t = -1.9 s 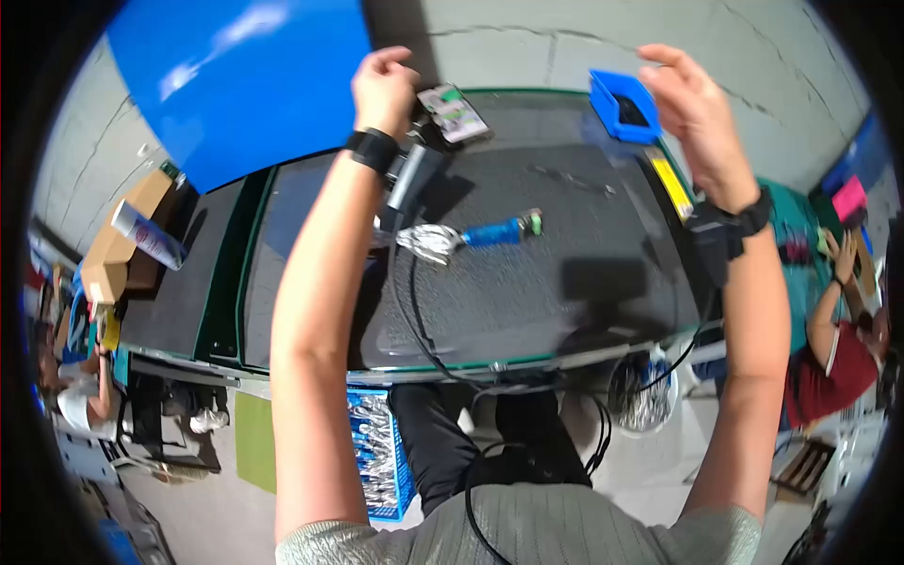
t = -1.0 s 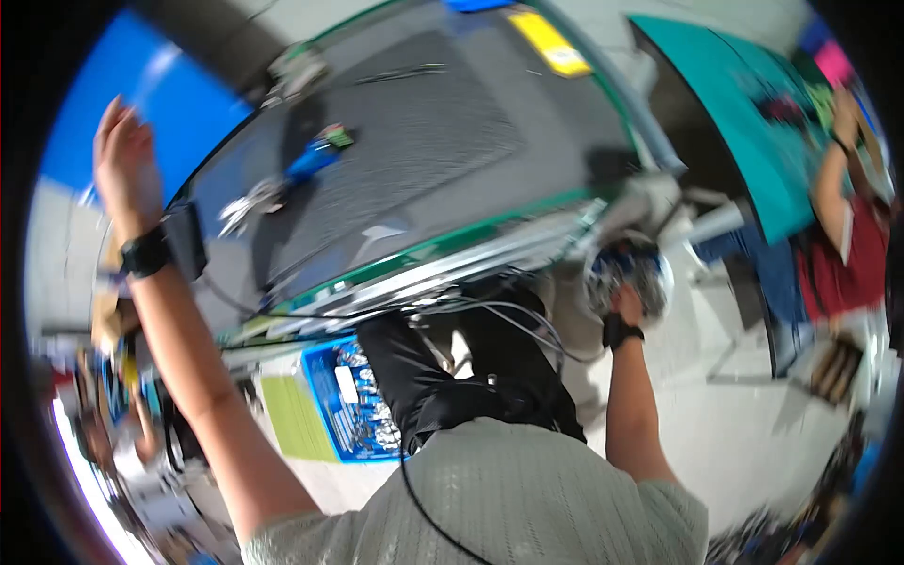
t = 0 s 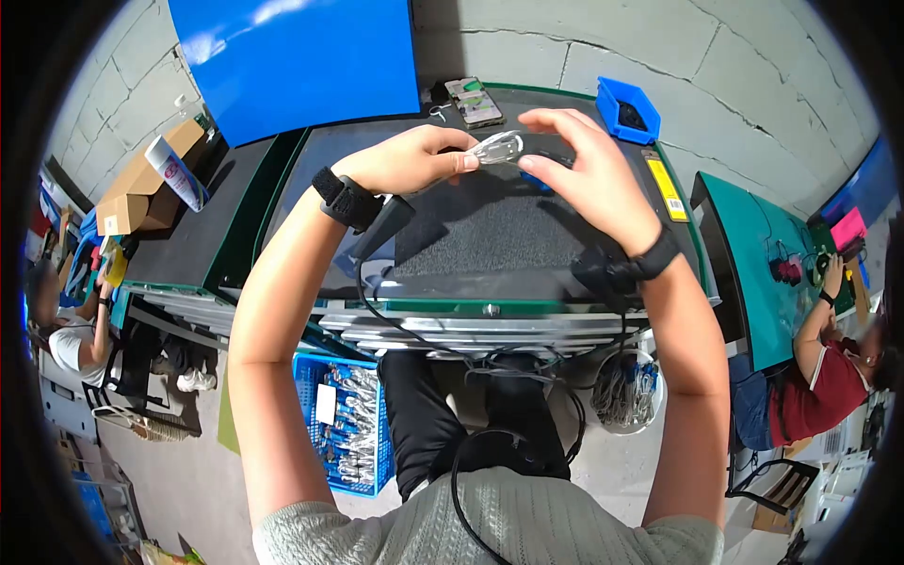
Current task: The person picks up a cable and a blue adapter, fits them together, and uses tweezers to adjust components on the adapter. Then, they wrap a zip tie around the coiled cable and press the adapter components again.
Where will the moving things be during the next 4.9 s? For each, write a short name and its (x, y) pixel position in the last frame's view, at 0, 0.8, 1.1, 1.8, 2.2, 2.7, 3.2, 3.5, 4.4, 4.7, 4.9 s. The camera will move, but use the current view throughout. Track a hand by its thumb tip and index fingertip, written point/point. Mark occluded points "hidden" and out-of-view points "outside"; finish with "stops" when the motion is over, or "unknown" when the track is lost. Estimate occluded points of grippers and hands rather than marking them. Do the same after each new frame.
blue adapter with coiled silver USB cable: (497, 148) (483, 154) (483, 159) (485, 159) (484, 158) (484, 165) stops
left hand: (478, 164)/(479, 163) (467, 159)/(473, 141) (474, 166)/(474, 154) (474, 166)/(473, 155) (477, 166)/(477, 151) (477, 174)/(473, 162) stops
right hand: (531, 159)/(528, 119) (488, 159)/(485, 144) (487, 161)/(486, 144) (487, 161)/(486, 148) (489, 162)/(488, 148) (486, 168)/(484, 155) stops

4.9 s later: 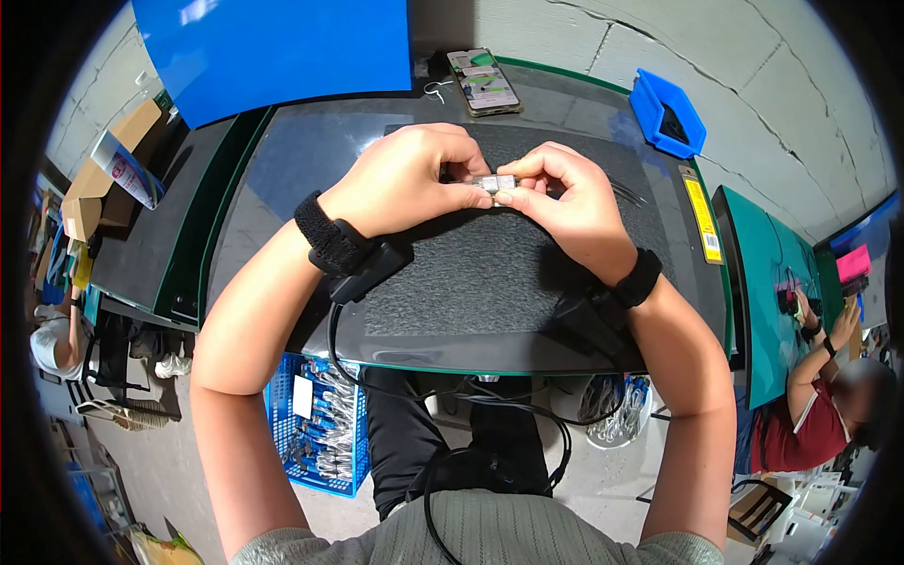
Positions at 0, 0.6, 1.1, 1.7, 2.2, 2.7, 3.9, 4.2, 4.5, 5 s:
blue adapter with coiled silver USB cable: (493, 184) (492, 184) (504, 177) (493, 187) (479, 209) (501, 207) (496, 205) (497, 203) (496, 200) (498, 179)
left hand: (477, 202)/(474, 180) (475, 200)/(473, 179) (481, 197)/(483, 162) (469, 201)/(461, 176) (458, 223)/(462, 196) (457, 233)/(456, 214) (459, 227)/(453, 212) (455, 231)/(453, 216) (448, 225)/(454, 205) (450, 201)/(454, 187)
right hand: (507, 195)/(503, 179) (505, 197)/(503, 181) (508, 193)/(510, 160) (501, 209)/(505, 183) (494, 226)/(492, 209) (565, 97)/(549, 83) (523, 108)/(492, 99) (522, 114)/(508, 102) (523, 140)/(509, 123) (542, 174)/(530, 147)

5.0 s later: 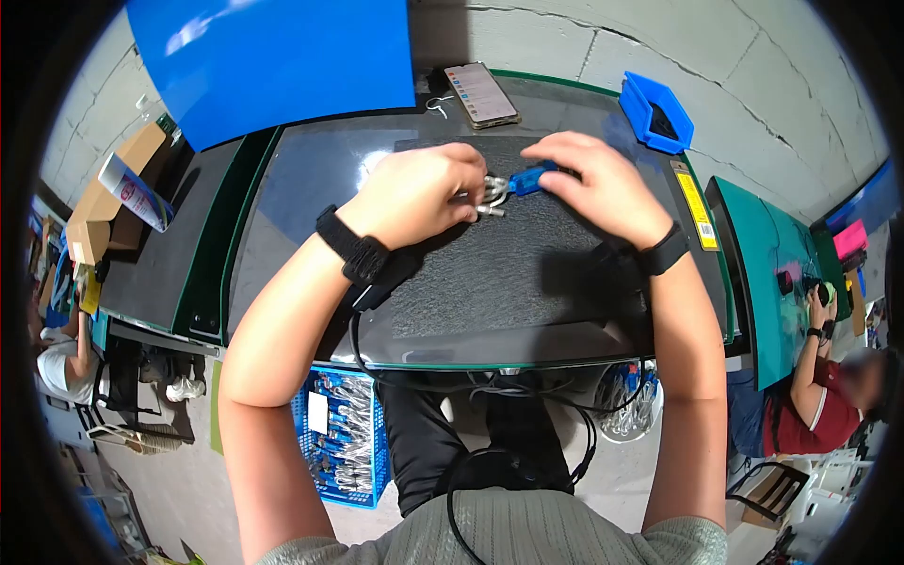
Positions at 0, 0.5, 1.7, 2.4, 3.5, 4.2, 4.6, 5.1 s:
blue adapter with coiled silver USB cable: (508, 185) (514, 189) (490, 199) (490, 195) (490, 196) (509, 192) (500, 188) (479, 198)
black tweezers: hidden (592, 180) (537, 163) (538, 171) (537, 170) (584, 127) (584, 127) (559, 147)
left hand: (466, 208)/(468, 195) (467, 215)/(476, 209) (472, 217)/(478, 190) (469, 214)/(475, 196) (471, 212)/(471, 197) (471, 216)/(487, 197) (455, 200)/(484, 178) (478, 215)/(490, 181)
right hand: (547, 178)/(535, 154) (611, 194)/(608, 178) (517, 191)/(511, 182) (518, 204)/(518, 191) (519, 198)/(514, 188) (582, 123)/(568, 113) (582, 121)/(567, 115) (562, 139)/(544, 135)

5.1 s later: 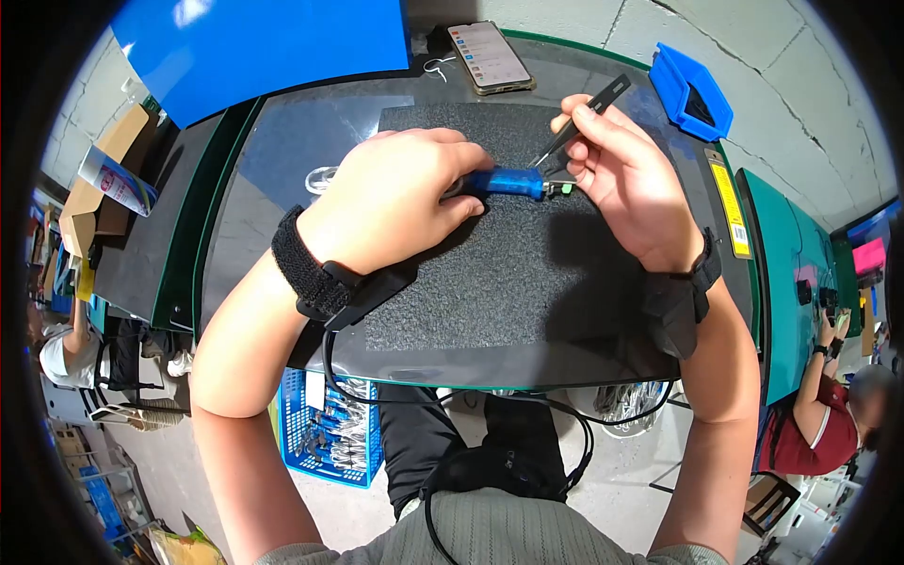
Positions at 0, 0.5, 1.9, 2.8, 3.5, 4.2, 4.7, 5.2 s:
blue adapter with coiled silver USB cable: (473, 182) (482, 201) (498, 199) (492, 199) stops
black tweezers: (581, 121) (605, 105) (602, 116) (600, 122) (597, 124) (622, 103) (632, 115) (615, 144)
left hand: (471, 204)/(488, 161) (476, 221)/(477, 185) (482, 204)/(483, 178) (482, 226)/(490, 182) (480, 225)/(488, 183) (480, 221)/(487, 182) (484, 225)/(507, 183) (487, 224)/(510, 183)
right hand: (584, 111)/(561, 105) (595, 101)/(578, 93) (570, 133)/(566, 121) (578, 149)/(574, 141) (578, 154)/(572, 144) (593, 121)/(580, 105) (599, 133)/(604, 106) (582, 176)/(583, 148)

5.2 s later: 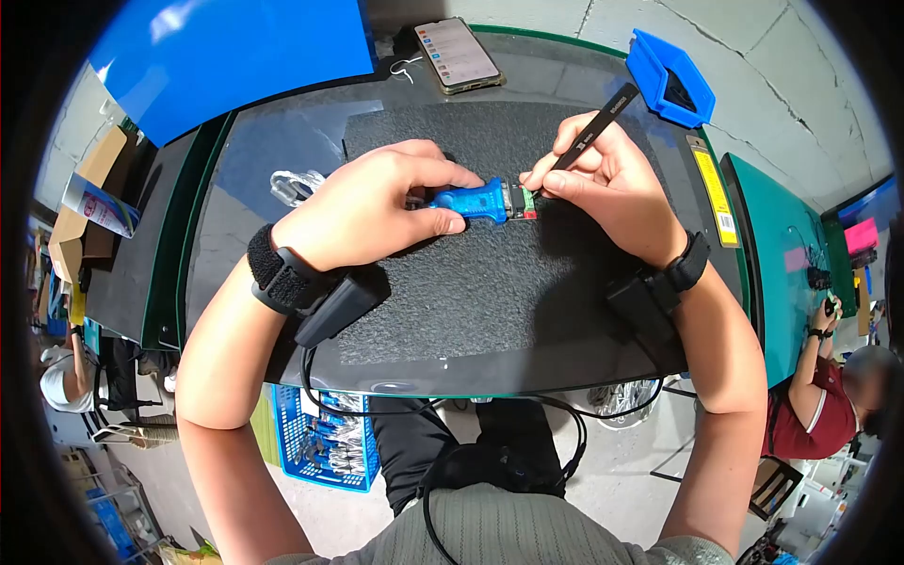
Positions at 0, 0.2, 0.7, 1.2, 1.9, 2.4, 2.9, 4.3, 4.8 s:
blue adapter with coiled silver USB cable: (455, 202) (455, 201) (456, 200) (456, 201) (456, 201) (456, 200) (456, 201) (491, 198) (489, 195)

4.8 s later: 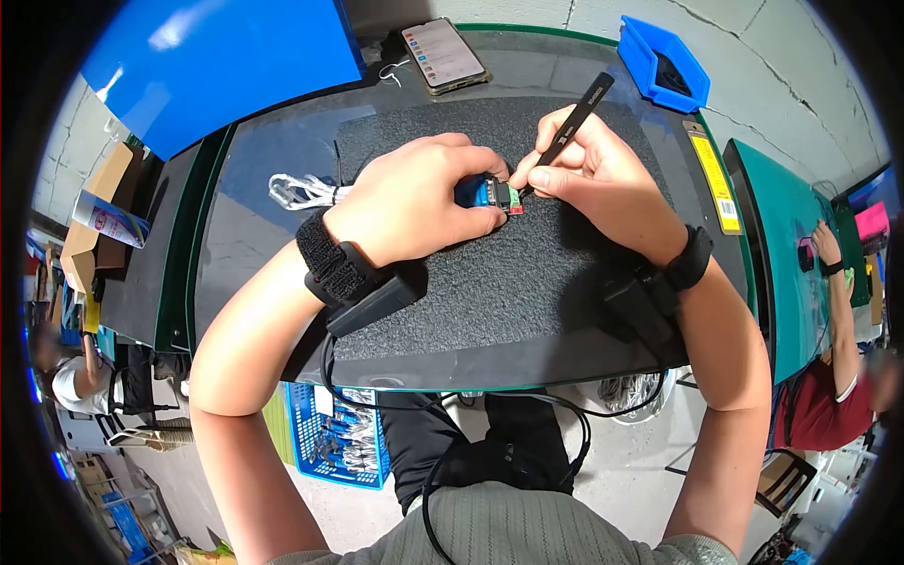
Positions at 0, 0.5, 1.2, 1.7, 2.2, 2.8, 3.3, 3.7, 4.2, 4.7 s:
black tweezers: (566, 133) (565, 132) (562, 131) (560, 130) (559, 128) (559, 130) (557, 128) (558, 129) (579, 118) (601, 109)
right hand: (537, 173)/(536, 147) (536, 177)/(533, 152) (535, 175)/(529, 149) (536, 175)/(527, 151) (536, 176)/(527, 149) (535, 174)/(527, 148) (533, 175)/(527, 148) (534, 176)/(524, 150) (553, 150)/(548, 126) (601, 139)/(592, 123)

